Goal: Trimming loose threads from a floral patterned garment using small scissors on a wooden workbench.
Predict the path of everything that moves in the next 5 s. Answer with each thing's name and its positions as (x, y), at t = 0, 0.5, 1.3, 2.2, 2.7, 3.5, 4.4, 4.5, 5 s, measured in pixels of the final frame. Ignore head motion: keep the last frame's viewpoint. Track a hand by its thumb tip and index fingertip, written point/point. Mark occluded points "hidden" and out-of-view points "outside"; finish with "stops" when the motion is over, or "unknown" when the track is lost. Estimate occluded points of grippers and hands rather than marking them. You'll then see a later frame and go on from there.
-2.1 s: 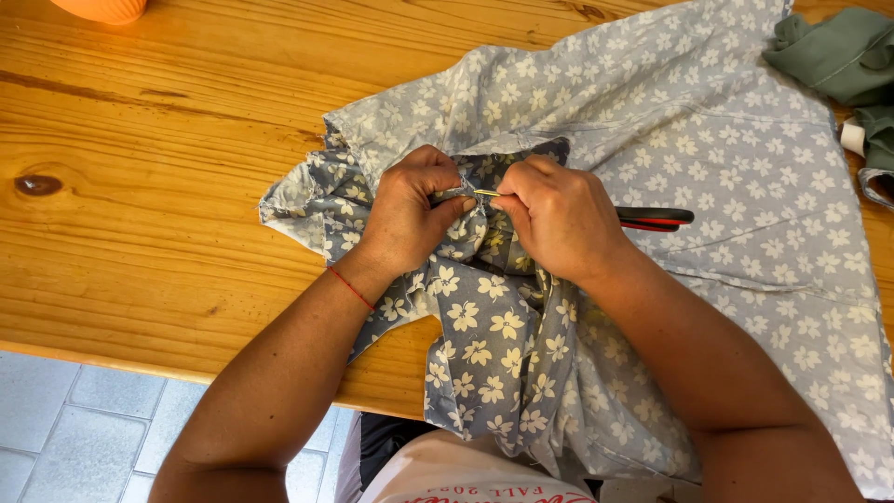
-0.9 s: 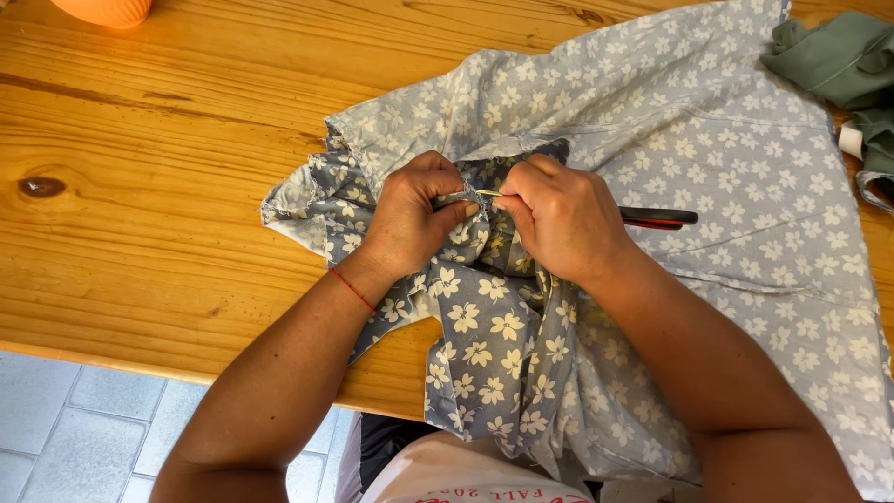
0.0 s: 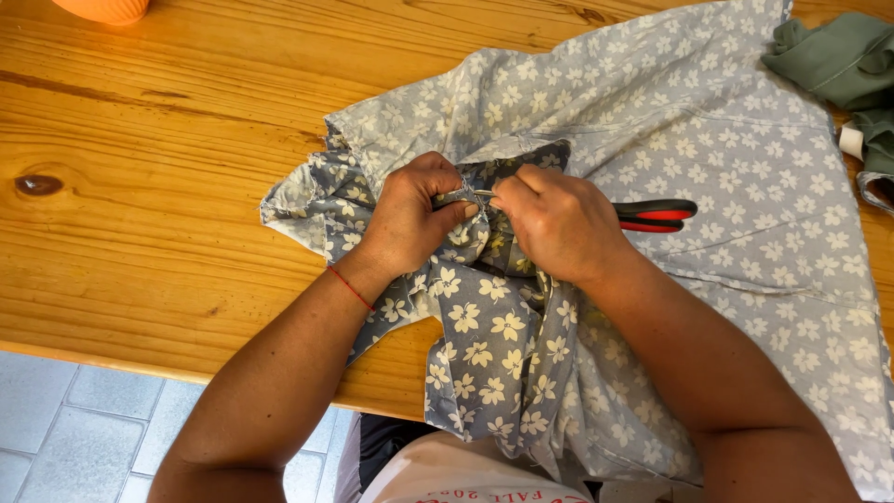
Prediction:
left hand: (471, 203)/(467, 200) (471, 204)/(468, 201) (465, 209)/(467, 210) (466, 205)/(467, 204) (466, 205)/(467, 203) (469, 207)/(466, 205) (474, 213)/(498, 211) (488, 222)/(489, 206) (469, 219)/(487, 215)
right hand: (498, 194)/(512, 206) (501, 191)/(517, 199) (504, 196)/(507, 204) (500, 201)/(511, 202) (499, 196)/(512, 201) (498, 195)/(510, 201) (488, 210)/(467, 169) (494, 197)/(484, 164) (488, 212)/(473, 185)

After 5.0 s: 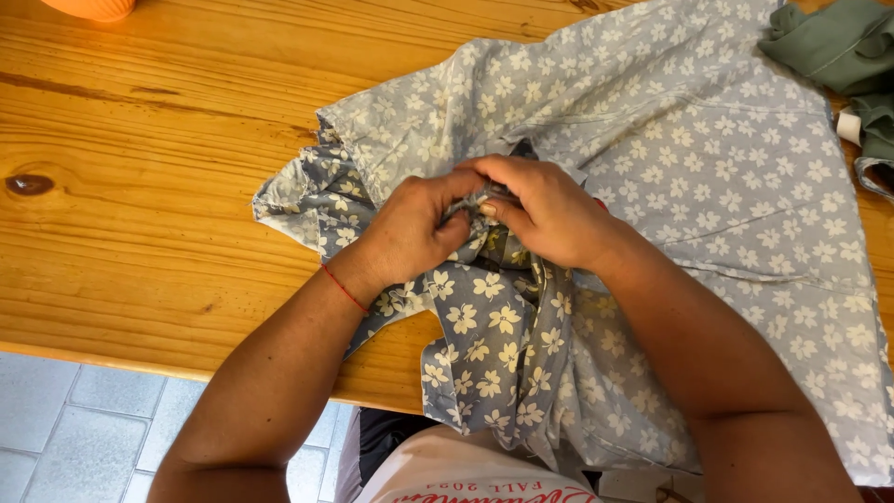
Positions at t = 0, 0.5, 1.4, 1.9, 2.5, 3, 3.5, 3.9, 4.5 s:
red and black scissors: (601, 204) (621, 198) (624, 192) (627, 212) stops
left hand: (464, 213)/(481, 209) (472, 194)/(474, 199) (467, 184)/(464, 184) (463, 181)/(463, 185) (459, 181)/(463, 187) (461, 183)/(468, 187) stops
right hand: (483, 206)/(467, 179) (499, 164)/(507, 176) (500, 175)/(501, 184) (499, 185)/(509, 187) (495, 185)/(483, 179) (494, 186)/(483, 181) (502, 175)/(494, 183) (497, 190)/(508, 191) (495, 192)/(506, 197)

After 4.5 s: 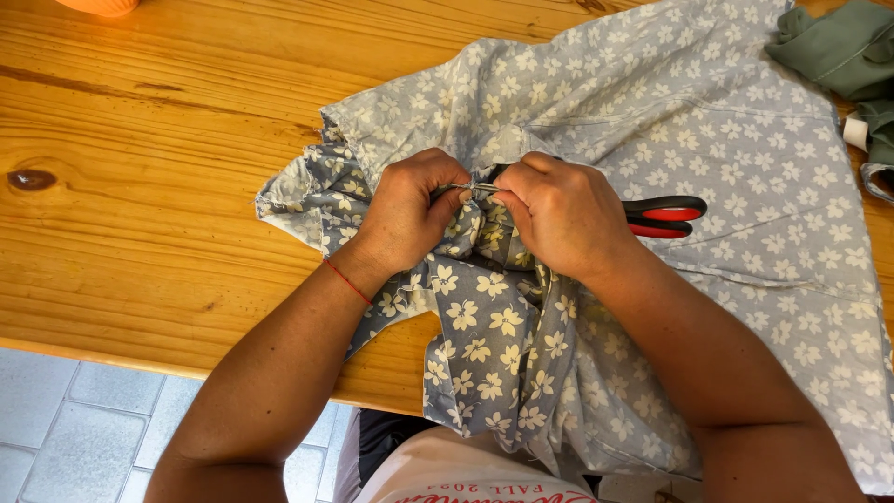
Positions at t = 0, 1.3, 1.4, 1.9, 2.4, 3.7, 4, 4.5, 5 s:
red and black scissors: (631, 214) (635, 215) (634, 215) (633, 214) (642, 214) (625, 137) (651, 151) (690, 174) (703, 198)
left hand: (467, 186)/(472, 190) (462, 188)/(477, 190) (461, 186)/(478, 188) (463, 188)/(478, 189) (466, 186)/(477, 187) (474, 187)/(464, 177) (467, 183)/(452, 182) (481, 188)/(469, 193) (475, 196)/(485, 181)
right hand: (499, 191)/(510, 197) (506, 194)/(513, 196) (506, 195)/(513, 195) (504, 195)/(513, 197) (515, 174)/(516, 170) (569, 115)/(559, 109) (569, 127)/(542, 126) (579, 116)/(565, 102) (534, 202)/(502, 179)

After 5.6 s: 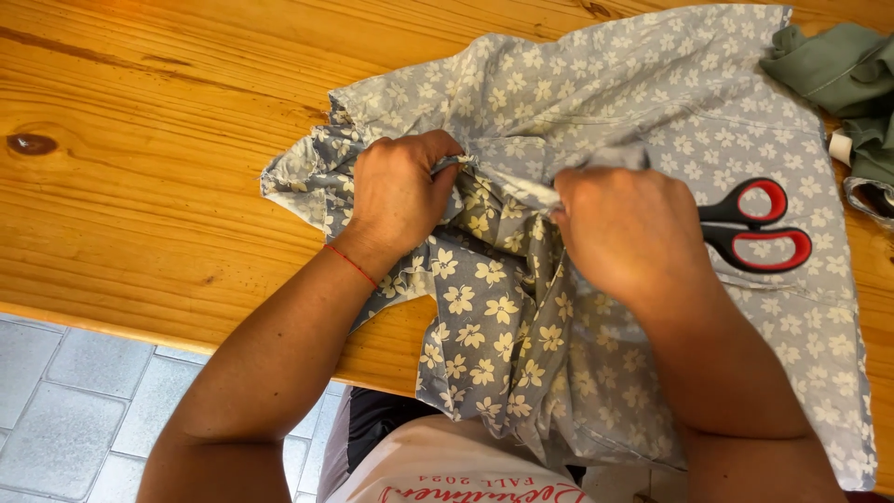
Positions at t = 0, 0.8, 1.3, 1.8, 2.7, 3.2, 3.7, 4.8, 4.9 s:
red and black scissors: (712, 224) hidden hidden (551, 179) (631, 237) (606, 235) (638, 204) (603, 134) (611, 132)
left hand: (447, 168)/(455, 157) (459, 163)/(468, 153) (465, 153)/(472, 142) (501, 188)/(483, 187) (432, 159)/(441, 113) (400, 116)/(415, 86) (424, 131)/(411, 58) (430, 163)/(445, 105) (448, 167)/(457, 146)
right hand: (573, 217)/(576, 221) (524, 190)/(518, 164) (520, 178)/(514, 167) (517, 173)/(518, 161) (509, 220)/(513, 224) (480, 208)/(486, 191) (600, 108)/(591, 108) (567, 123)/(564, 130) (578, 112)/(561, 123)

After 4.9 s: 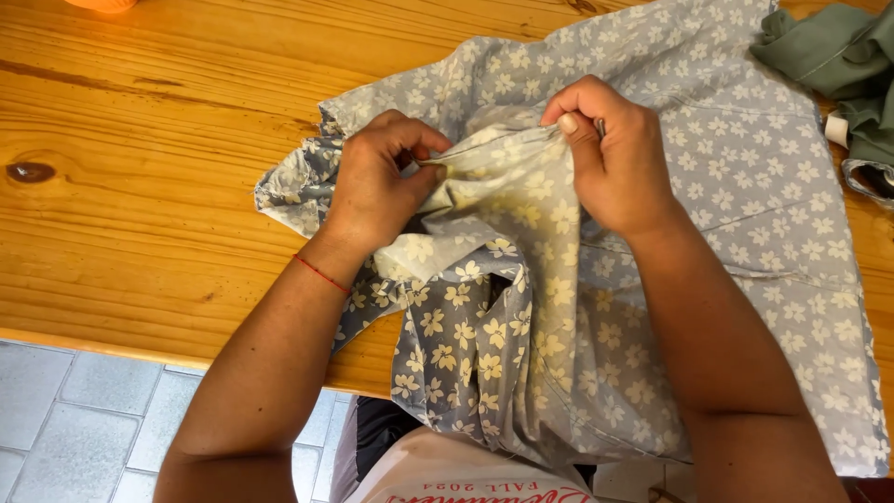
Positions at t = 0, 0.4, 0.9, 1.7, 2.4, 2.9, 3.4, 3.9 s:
red and black scissors: (599, 129) (614, 132) (624, 129) (618, 133) (624, 131) (629, 121) (633, 156) (603, 157)
left hand: (440, 171)/(447, 151) (440, 167)/(445, 137) (445, 147)/(440, 133) (436, 144)/(436, 118) (446, 164)/(451, 144) (465, 164)/(465, 163) (475, 177)/(480, 171) (477, 173)/(477, 167)
right hand: (565, 110)/(549, 122) (543, 132)/(544, 117) (548, 114)/(554, 110) (541, 130)/(547, 121) (543, 123)/(553, 118) (552, 108)/(562, 109) (530, 115)/(525, 126) (526, 173)/(503, 144)

